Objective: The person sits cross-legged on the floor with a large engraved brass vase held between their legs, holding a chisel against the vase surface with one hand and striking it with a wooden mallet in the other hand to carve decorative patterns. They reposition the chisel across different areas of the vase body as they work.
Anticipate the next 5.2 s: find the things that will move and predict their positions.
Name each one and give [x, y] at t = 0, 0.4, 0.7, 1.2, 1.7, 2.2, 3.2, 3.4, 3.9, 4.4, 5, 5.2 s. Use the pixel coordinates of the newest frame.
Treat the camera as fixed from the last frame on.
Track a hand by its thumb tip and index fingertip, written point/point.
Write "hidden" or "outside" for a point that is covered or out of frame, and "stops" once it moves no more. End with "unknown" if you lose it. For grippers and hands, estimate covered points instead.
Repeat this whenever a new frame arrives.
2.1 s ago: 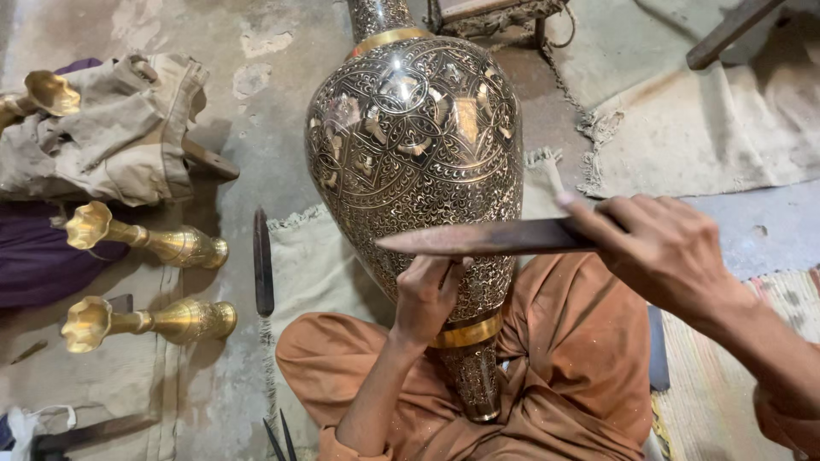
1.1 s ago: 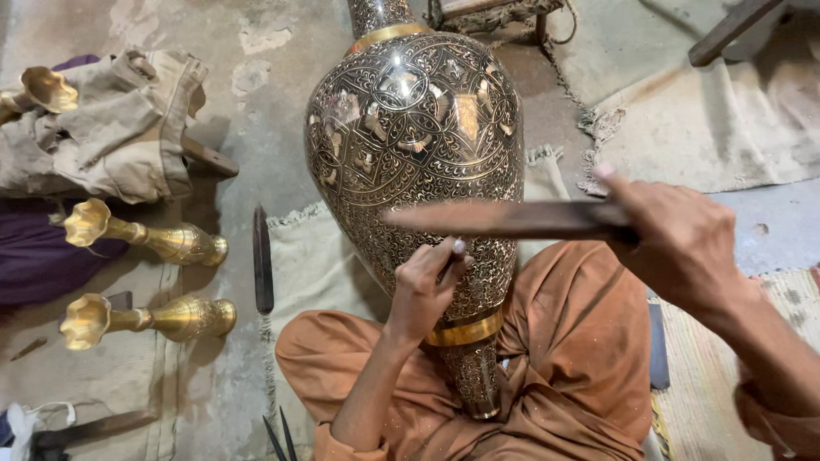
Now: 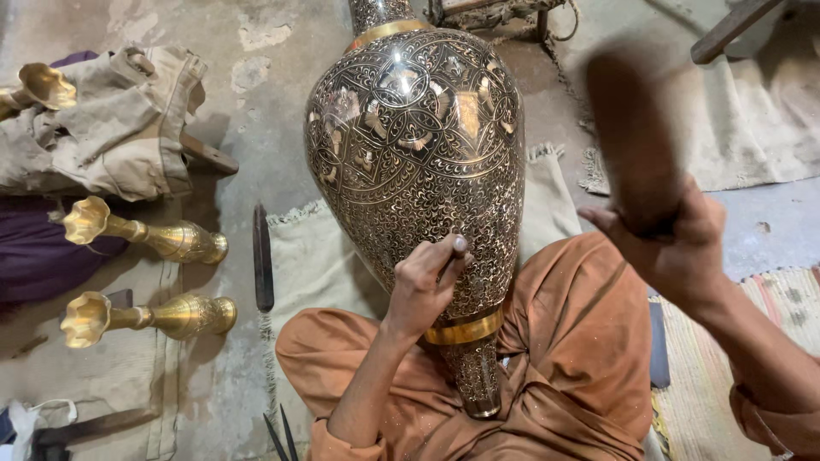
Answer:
long dark wooden mallet stick: [634, 141] [513, 233] [530, 236] [551, 221] [512, 223] [624, 123] [542, 203] [538, 201] [503, 160] [515, 155] [572, 144] [489, 202]
small chisel: [456, 252] [452, 260] [453, 257] [459, 248] [448, 258] [454, 245] [442, 242] [444, 242] [443, 237] [447, 242] stops
left hand: [468, 257]/[464, 241] [466, 255]/[462, 249] [464, 256]/[463, 247] [473, 248]/[471, 241] [472, 248]/[465, 240] [469, 249]/[462, 236] [458, 245]/[450, 226] [464, 242]/[458, 230] stops
right hand: [600, 218]/[619, 164] [605, 225]/[582, 200] [630, 243]/[602, 207] [641, 234]/[623, 197] [611, 221]/[582, 185] [589, 211]/[609, 184] [655, 215]/[626, 176] [652, 204]/[615, 170] [596, 180]/[585, 136] [583, 198]/[590, 132] [588, 190]/[614, 130] [589, 182]/[558, 147]

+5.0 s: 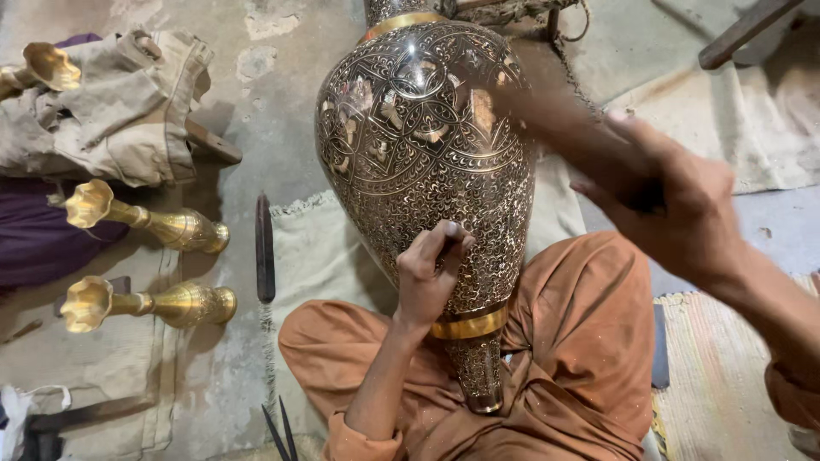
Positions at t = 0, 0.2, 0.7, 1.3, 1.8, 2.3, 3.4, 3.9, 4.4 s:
long dark wooden mallet stick: [583, 143] [495, 200] [487, 210] [486, 186] [486, 199] [490, 212] [549, 147] [504, 209] [528, 180]
right hand: [597, 190]/[626, 130] [596, 183]/[567, 147] [608, 186]/[561, 163] [587, 185]/[581, 128] [605, 184]/[560, 153] [598, 186]/[545, 166] [593, 210]/[609, 146] [617, 197]/[577, 166] [620, 192]/[627, 150]

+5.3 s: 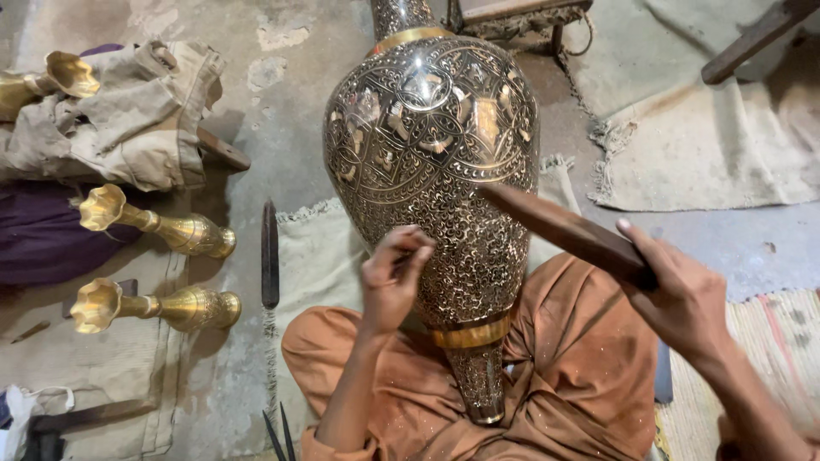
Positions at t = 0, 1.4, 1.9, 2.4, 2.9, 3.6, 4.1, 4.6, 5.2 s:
long dark wooden mallet stick: [570, 234] [657, 234] [665, 191] [526, 242] [587, 216] [618, 196] [617, 213] [590, 184] [567, 214]
small chisel: [405, 252] [483, 248] [479, 243] [461, 252] [453, 235] [350, 238] [345, 239] hidden hidden
left hand: [429, 248]/[426, 241] [477, 260]/[491, 237] [469, 256]/[486, 229] [467, 260]/[483, 233] [455, 252]/[458, 233] [371, 240]/[358, 226] [345, 209]/[354, 201] [371, 213]/[391, 209] [353, 201]/[376, 199]
right hand: [621, 272]/[628, 223] [603, 294]/[620, 275] [593, 243]/[632, 224] [591, 266]/[582, 223] [606, 275]/[634, 215] [610, 277]/[626, 241] [590, 251]/[584, 224] [574, 203]/[555, 172] [556, 193]/[534, 182]

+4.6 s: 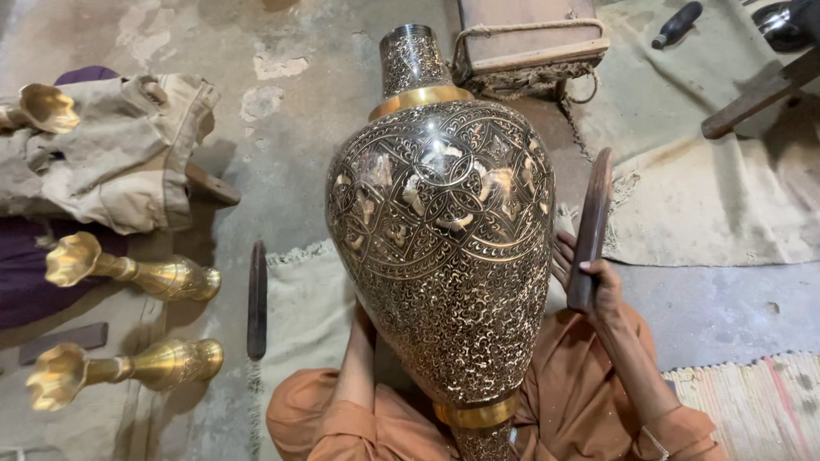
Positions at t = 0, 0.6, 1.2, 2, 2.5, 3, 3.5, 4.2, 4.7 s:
large engraved black and brass vase: [443, 250] [447, 243] [454, 240] [448, 232] [451, 239] [445, 238] [443, 237] stops
long dark wooden mallet stick: [591, 230] [567, 259] [571, 235] [576, 202] [573, 215] [569, 227] [555, 243] [558, 226] [579, 258]
left hand: [365, 248]/[386, 243] [347, 237]/[370, 233] [343, 230]/[360, 221] [359, 257]/[376, 253] [336, 217]/[359, 210] [322, 237]/[358, 214] [330, 248]/[356, 226] [350, 252]/[373, 241] [335, 262]/[328, 254]
right hand: [576, 251]/[555, 215] [556, 237]/[534, 224] [550, 219]/[529, 215] [567, 209]/[554, 202] [552, 219]/[530, 212] [556, 241]/[542, 232] [547, 226]/[530, 225] [550, 229]/[537, 232] [561, 292]/[550, 260]

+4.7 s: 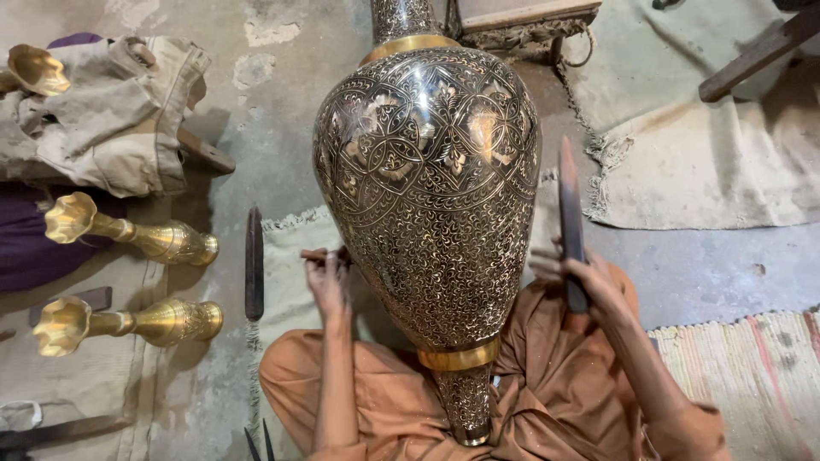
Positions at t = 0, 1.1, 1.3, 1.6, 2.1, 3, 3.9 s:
long dark wooden mallet stick: [571, 225] [614, 301] [622, 296] [621, 294] [639, 276] [574, 251] [532, 274]
small chisel: [323, 256] [441, 257] [442, 258] [435, 257] [444, 253] [461, 264] [459, 284]
left hand: [330, 230]/[324, 222] [462, 264]/[445, 253] [453, 264]/[448, 255] [450, 267]/[441, 251] [467, 263]/[449, 242] [475, 260]/[471, 258] [466, 272]/[464, 274]
right hand: [552, 258]/[543, 228] [627, 370]/[630, 327] [636, 375]/[643, 330] [638, 372]/[649, 326] [635, 367]/[642, 324] [675, 299]/[671, 251] [623, 293]/[636, 247]

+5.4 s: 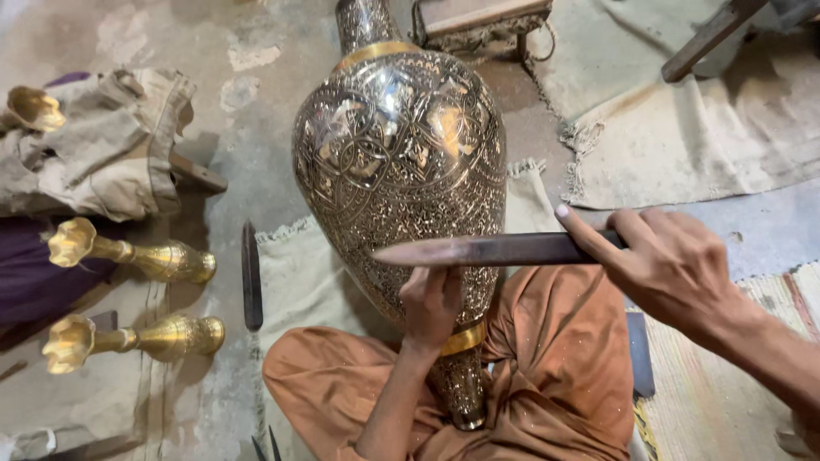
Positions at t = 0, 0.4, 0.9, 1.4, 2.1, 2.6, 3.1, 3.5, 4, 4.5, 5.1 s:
long dark wooden mallet stick: [500, 250] [493, 243] [512, 250] [545, 235] [496, 256] [511, 237] [493, 251] [498, 249] [573, 175] [511, 224] [526, 212]
right hand: [609, 242]/[558, 212] [589, 254]/[560, 209] [616, 247]/[581, 218] [650, 257]/[621, 217] [618, 257]/[585, 226] [605, 257]/[617, 203] [615, 246]/[570, 215] [601, 252]/[582, 213] [593, 253]/[603, 215] [590, 238]/[607, 187] [611, 237]/[623, 187]

